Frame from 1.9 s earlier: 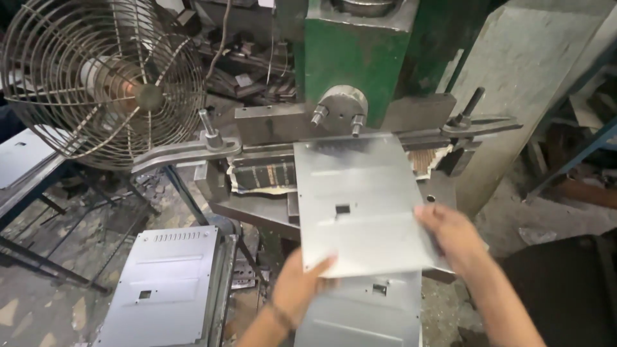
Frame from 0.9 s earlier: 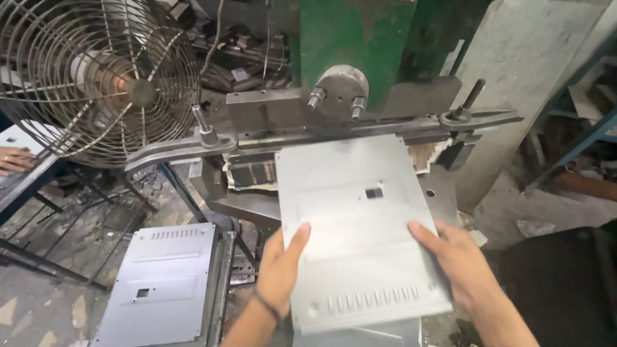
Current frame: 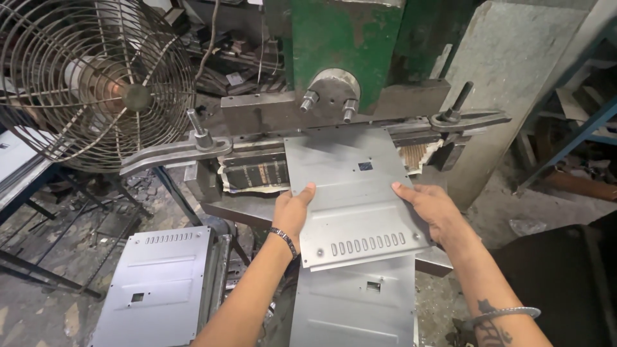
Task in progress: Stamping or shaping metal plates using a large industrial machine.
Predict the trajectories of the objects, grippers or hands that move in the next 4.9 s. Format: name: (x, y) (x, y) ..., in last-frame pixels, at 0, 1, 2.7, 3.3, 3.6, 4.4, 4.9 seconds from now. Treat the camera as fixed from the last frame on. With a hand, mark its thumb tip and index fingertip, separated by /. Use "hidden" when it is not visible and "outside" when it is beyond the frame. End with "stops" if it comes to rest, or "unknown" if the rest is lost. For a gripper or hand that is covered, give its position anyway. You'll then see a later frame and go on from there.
grey vented metal plate: (354, 197) (354, 281) (335, 294) stops
grey vented metal plate: (154, 288) (154, 288) (131, 317) (310, 202) (325, 195) (327, 192) (257, 320)
left hand: (312, 184)/(318, 187) (300, 272)/(271, 240) outside/(96, 343) (297, 197)/(309, 209) (303, 196)/(314, 214) (313, 226)/(318, 219) (247, 182)/(257, 203)
right hand: (396, 186)/(392, 195) (403, 291)/(438, 269) (406, 284)/(405, 277) (396, 190)/(395, 201) (402, 188)/(401, 198) (408, 194)/(401, 200) (349, 305)/(379, 255)

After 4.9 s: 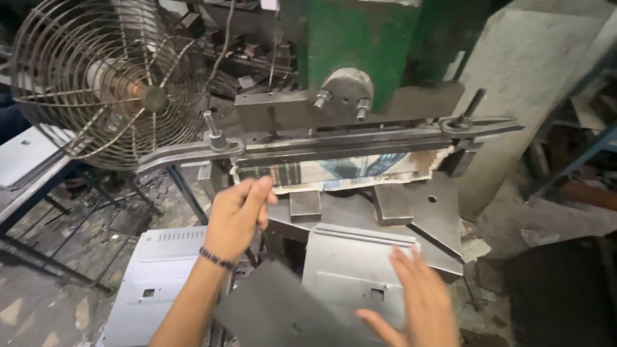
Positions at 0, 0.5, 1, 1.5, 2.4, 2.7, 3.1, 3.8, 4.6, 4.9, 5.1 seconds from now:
grey vented metal plate: (289, 318) (280, 314) (356, 233) (369, 197) (364, 301) stops
grey vented metal plate: (159, 284) (159, 284) (159, 284) (159, 284) (159, 284) (172, 276) (194, 272) (256, 261) (371, 197) stops
left hand: (266, 183)/(274, 203) (265, 179)/(294, 196) (297, 204)/(285, 203) (319, 191)/(329, 195) (282, 247)/(282, 235) (140, 239)/(125, 246) unknown
right hand: (363, 308)/(395, 260) (342, 342)/(331, 334) (407, 224)/(395, 225) (412, 186)/(402, 193) (440, 254)/(442, 255) (463, 275)/(457, 280) (439, 286)/(435, 290) (376, 250)/(358, 262) (410, 182)/(411, 193) (409, 180)/(410, 191) (409, 185)/(409, 193)

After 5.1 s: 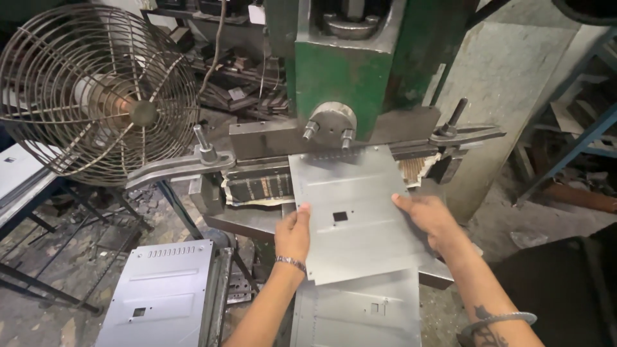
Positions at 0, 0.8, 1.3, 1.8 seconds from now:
grey vented metal plate: (357, 212) (320, 212) (369, 240) (353, 212)
left hand: (306, 203)/(312, 225) (251, 192)/(248, 199) (288, 228)/(303, 227) (291, 192)/(296, 211)
right hand: (396, 197)/(397, 205) (394, 234)/(433, 198) (425, 224)/(415, 221) (387, 189)/(384, 196)

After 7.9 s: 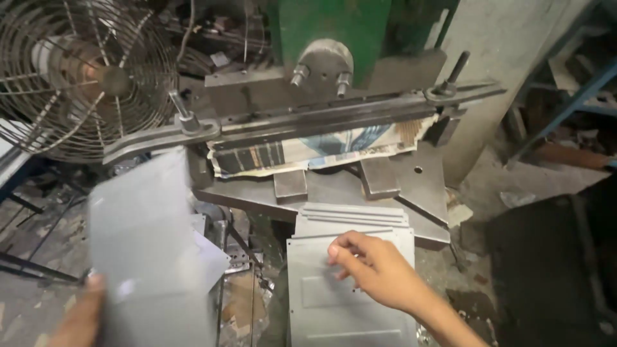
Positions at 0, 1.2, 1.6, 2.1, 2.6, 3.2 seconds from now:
grey vented metal plate: (149, 265) (353, 176) (351, 179) (331, 206) (347, 205) (349, 176)
left hand: (109, 279)/(126, 269) (299, 173)/(309, 185) (299, 177)/(303, 182) (289, 233)/(279, 225) (292, 198)/(292, 190) (303, 166)/(309, 168)
right hand: (332, 255)/(331, 258) (386, 149)/(387, 153) (386, 150)/(388, 156) (350, 205)/(326, 163) (388, 167)/(380, 168) (385, 144)/(383, 152)

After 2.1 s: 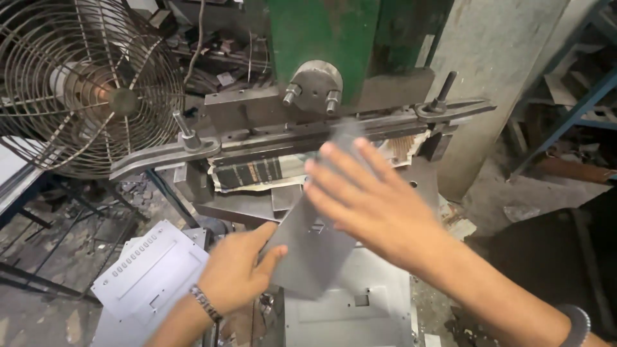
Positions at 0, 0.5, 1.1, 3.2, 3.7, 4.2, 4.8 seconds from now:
grey vented metal plate: (318, 227) (336, 224) (341, 196) (342, 308) stops
grey vented metal plate: (154, 281) (154, 281) (154, 281) (137, 302) (325, 200) (338, 195) (338, 197)
left hand: (281, 251)/(272, 243) (284, 217)/(286, 208) (297, 185)/(304, 187) (105, 344)/(114, 314) (287, 211)/(300, 213) (300, 201)/(311, 204) (301, 205)/(311, 209)
right hand: (336, 225)/(311, 186) (377, 187)/(370, 188) (377, 164)/(376, 172) (356, 254)/(354, 252) (380, 189)/(381, 196) (389, 181)/(392, 190) (389, 184)/(389, 191)

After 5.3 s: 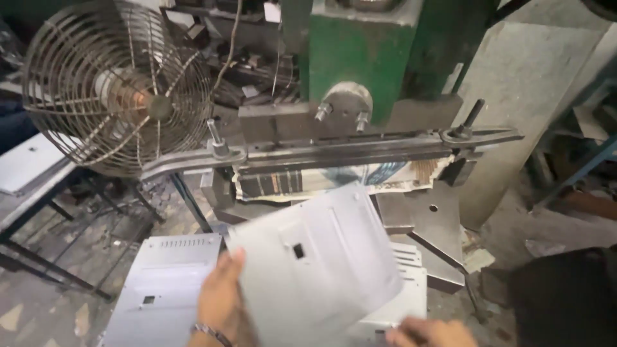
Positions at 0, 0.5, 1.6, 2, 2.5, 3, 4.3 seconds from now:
grey vented metal plate: (313, 265) (321, 265) (364, 217) (367, 239) (362, 326) (362, 306) (361, 303)
left hand: (240, 254)/(249, 249) (287, 208)/(247, 188) (313, 211)/(316, 211) (313, 253)/(312, 239) (320, 296)/(314, 286) (330, 251)/(303, 250) (320, 292)/(307, 307)
right hand: (400, 329)/(407, 320) (373, 271)/(371, 261) (399, 193)/(395, 202) (417, 234)/(417, 239) (413, 314)/(417, 305) (406, 273)/(411, 286) unknown

